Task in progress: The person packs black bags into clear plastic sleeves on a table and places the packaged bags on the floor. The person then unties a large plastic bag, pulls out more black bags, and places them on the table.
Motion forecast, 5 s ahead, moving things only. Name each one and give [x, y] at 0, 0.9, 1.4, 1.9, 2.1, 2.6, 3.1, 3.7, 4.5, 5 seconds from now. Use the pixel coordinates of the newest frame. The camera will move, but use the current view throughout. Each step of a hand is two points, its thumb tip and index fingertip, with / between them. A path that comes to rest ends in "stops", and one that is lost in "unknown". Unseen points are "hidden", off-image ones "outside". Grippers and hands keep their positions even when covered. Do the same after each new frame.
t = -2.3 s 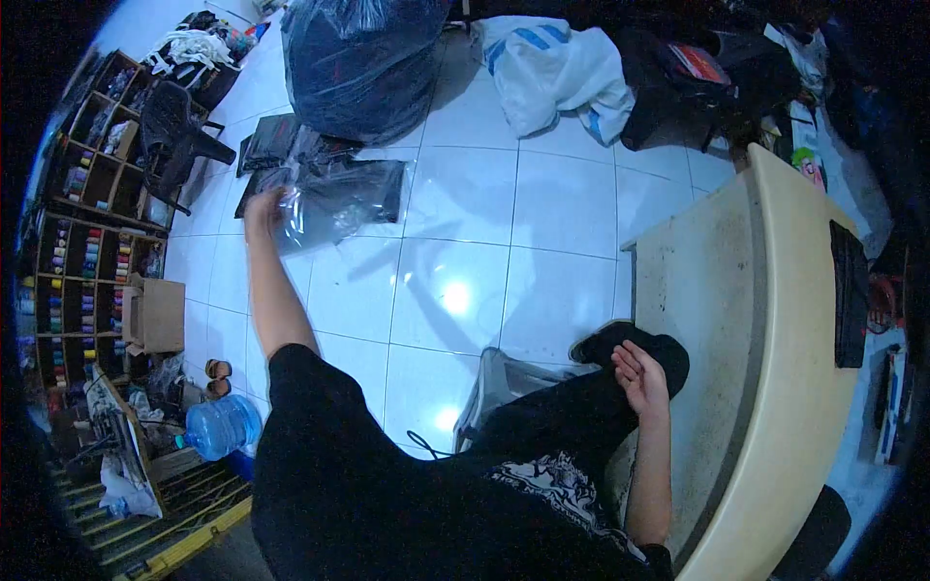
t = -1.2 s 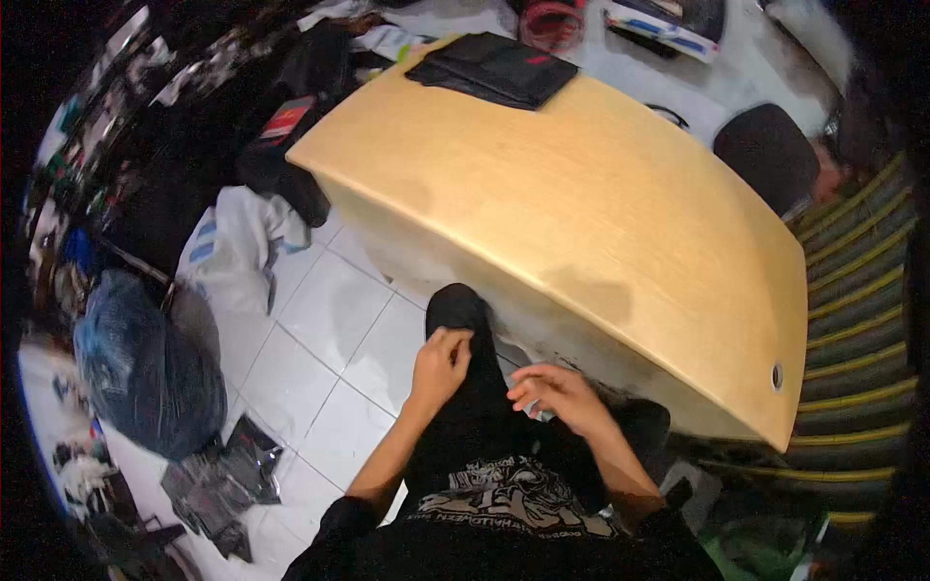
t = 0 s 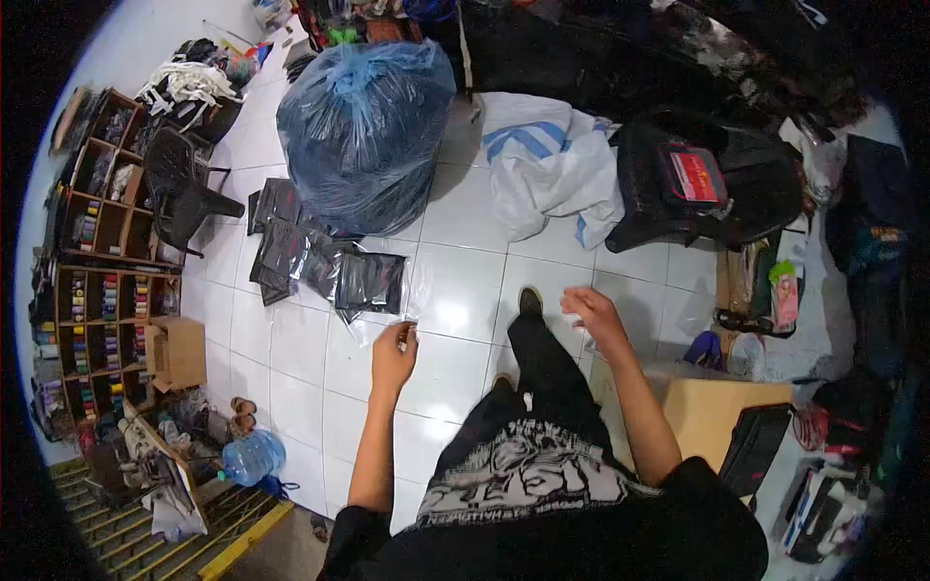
large blue plastic bag: [363, 138] [368, 134] [373, 148] [403, 177] [423, 196] [494, 255] [525, 292] [563, 295] [562, 298] [555, 296]
left hand: [407, 330]/[408, 322] [334, 119]/[302, 112] [321, 155]/[317, 143] [340, 209]/[339, 197] [345, 233]/[345, 217] [416, 282]/[420, 268] [443, 311]/[451, 301] [559, 315]/[557, 302] [645, 325]/[662, 316] [637, 330]/[649, 320]
right hand: [566, 300]/[563, 295] [347, 76]/[349, 50] [360, 81]/[364, 70] [399, 130]/[398, 127] [419, 167]/[420, 159] [553, 274]/[563, 257] [580, 350]/[591, 328] [673, 313]/[673, 297] [642, 394]/[641, 383] [638, 358]/[648, 352]

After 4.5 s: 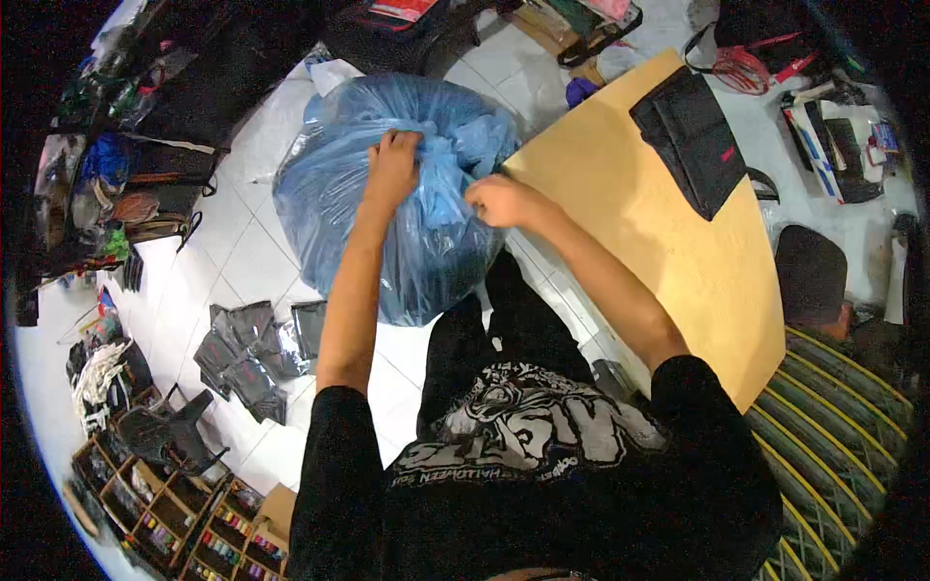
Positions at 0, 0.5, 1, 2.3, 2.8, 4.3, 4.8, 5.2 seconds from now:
large blue plastic bag: [400, 196] [402, 191] [398, 187] [394, 182] [392, 184] [397, 180] [398, 177] [400, 172]
left hand: [413, 162]/[417, 139] [413, 173]/[414, 154] [351, 136]/[355, 148] [385, 160]/[375, 163] [378, 158]/[379, 154] [401, 166]/[408, 152] [374, 164]/[382, 147] [404, 192]/[419, 173]
right hand: [479, 211]/[469, 203] [443, 189]/[457, 171] [420, 218]/[419, 209] [401, 147]/[398, 137] [395, 163]/[403, 154] [408, 158]/[412, 154] [413, 208]/[428, 209] [414, 216]/[423, 210]

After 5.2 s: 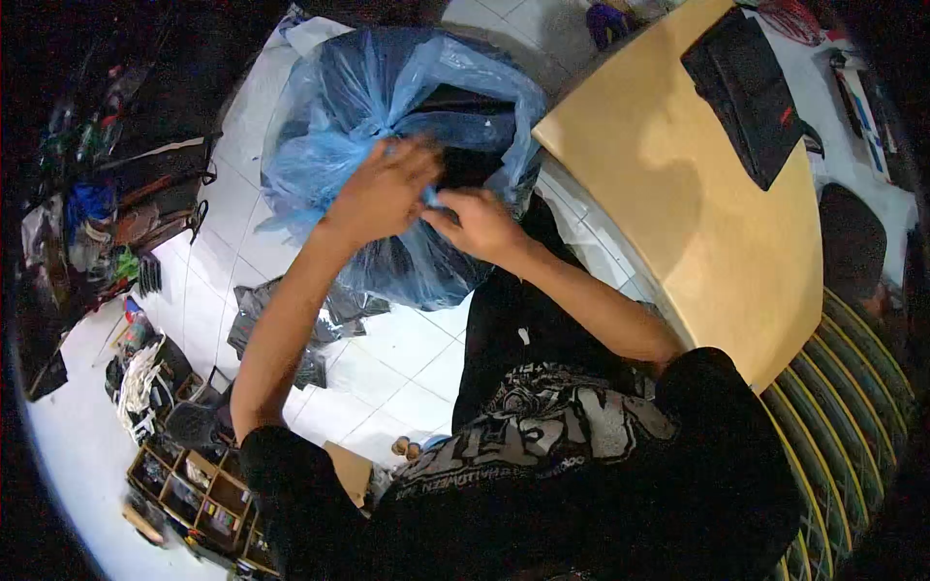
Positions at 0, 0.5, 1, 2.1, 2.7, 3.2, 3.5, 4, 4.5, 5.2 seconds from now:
large blue plastic bag: [403, 164] [400, 170] [396, 174] [420, 175] [411, 166] [401, 169] [379, 152] stops
stack of black fabric bags: hidden hidden [465, 268] [465, 268] [465, 268] [438, 259] [446, 253] [450, 261] [423, 428] [335, 539]
left hand: [412, 188]/[427, 163] [392, 206]/[389, 203] [362, 197]/[365, 194] [266, 146]/[274, 156] [422, 201]/[428, 188] [378, 234]/[378, 228] [438, 223]/[409, 204] [480, 246]/[451, 220] [417, 239]/[389, 206] [236, 266]/[199, 212]
right hand: [430, 216]/[439, 206] [407, 219]/[412, 210] [431, 265]/[436, 259] [569, 342]/[572, 332] [453, 193]/[437, 181] [483, 220]/[435, 180] [477, 224]/[435, 176] [508, 237]/[453, 190] [481, 215]/[456, 184] [278, 216]/[200, 149]

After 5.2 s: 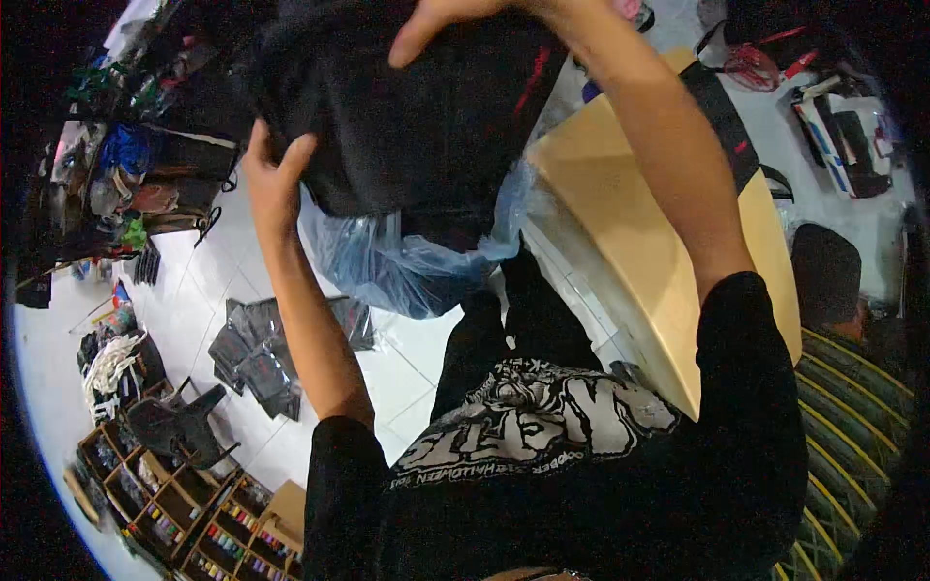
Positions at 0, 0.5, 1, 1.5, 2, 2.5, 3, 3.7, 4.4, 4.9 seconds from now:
stack of black fabric bags: [407, 109] [711, 185] [725, 234] [749, 250] [766, 275] [763, 282] [795, 313] [788, 312] [799, 273] [811, 241]
left hand: [315, 142]/[295, 111] [347, 115]/[460, 63] [596, 178]/[591, 158] [642, 161]/[614, 145] [643, 179]/[625, 164] [658, 184]/[646, 177] [669, 277]/[671, 240] [656, 312]/[667, 270] [657, 296]/[659, 255] [663, 264]/[658, 219]
right hand: [402, 68]/[364, 41] [793, 182]/[798, 139] [735, 216]/[734, 195] [710, 239]/[701, 230] [725, 255]/[719, 245] [722, 255]/[718, 239] [730, 293]/[719, 276] [720, 293]/[706, 282] [695, 237]/[681, 229] [710, 211]/[692, 206]

